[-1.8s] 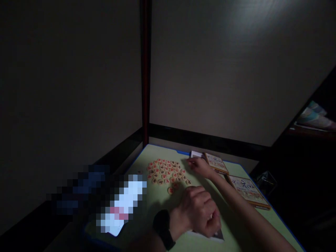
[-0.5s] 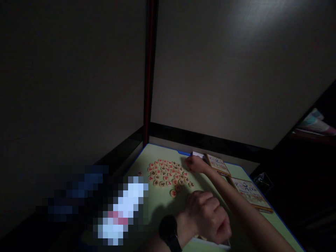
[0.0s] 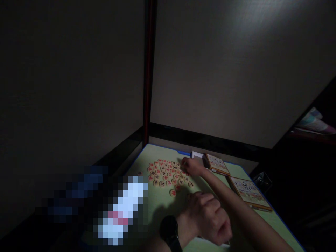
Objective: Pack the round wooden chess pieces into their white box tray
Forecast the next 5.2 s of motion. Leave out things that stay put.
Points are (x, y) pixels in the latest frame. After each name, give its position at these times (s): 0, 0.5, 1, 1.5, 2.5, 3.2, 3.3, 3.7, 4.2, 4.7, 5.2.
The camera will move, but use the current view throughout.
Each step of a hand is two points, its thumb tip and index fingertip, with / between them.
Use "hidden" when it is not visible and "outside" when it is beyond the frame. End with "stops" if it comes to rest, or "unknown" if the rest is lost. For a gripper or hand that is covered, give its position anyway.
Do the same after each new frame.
left hand: (224, 220)/(220, 219) (204, 188)/(200, 191) (177, 188)/(173, 186) (173, 194)/(172, 194) (168, 188)/(171, 186) (205, 207)/(204, 204) (207, 212)/(205, 209) (209, 215)/(208, 211) (208, 218)/(205, 213) stops
right hand: (185, 166)/(180, 166) (193, 170)/(187, 170) (196, 190)/(193, 187) (193, 186)/(192, 187) (191, 185)/(192, 189) (194, 185)/(191, 182) (193, 184)/(191, 182) (191, 184)/(189, 183) (185, 163)/(181, 164) (179, 165)/(177, 167) (178, 163)/(172, 162)

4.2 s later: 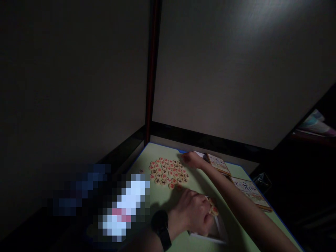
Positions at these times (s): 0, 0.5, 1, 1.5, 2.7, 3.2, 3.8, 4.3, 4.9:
right hand: (186, 163)/(182, 163) (180, 164)/(178, 166) (179, 162)/(173, 161) (174, 161)/(168, 162) (166, 159)/(160, 159) (177, 162)/(172, 164) (179, 162)/(176, 164) (179, 164)/(176, 164) (185, 160)/(180, 161)

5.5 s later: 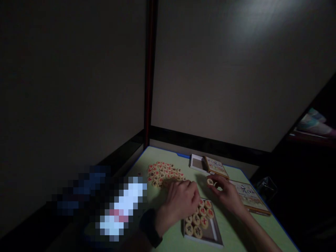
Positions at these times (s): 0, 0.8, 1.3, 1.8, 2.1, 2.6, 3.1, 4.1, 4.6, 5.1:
round wooden chess piece: (211, 182) (207, 187) (206, 188) (206, 188) hidden hidden hidden hidden hidden hidden
right hand: (209, 185)/(206, 180) (206, 189)/(200, 184) (204, 190)/(201, 186) (206, 190)/(200, 185) (201, 186)/(197, 180) (180, 168)/(177, 167) (179, 166)/(174, 168) (179, 166)/(177, 170) (172, 166)/(168, 169) (163, 171)/(160, 172)

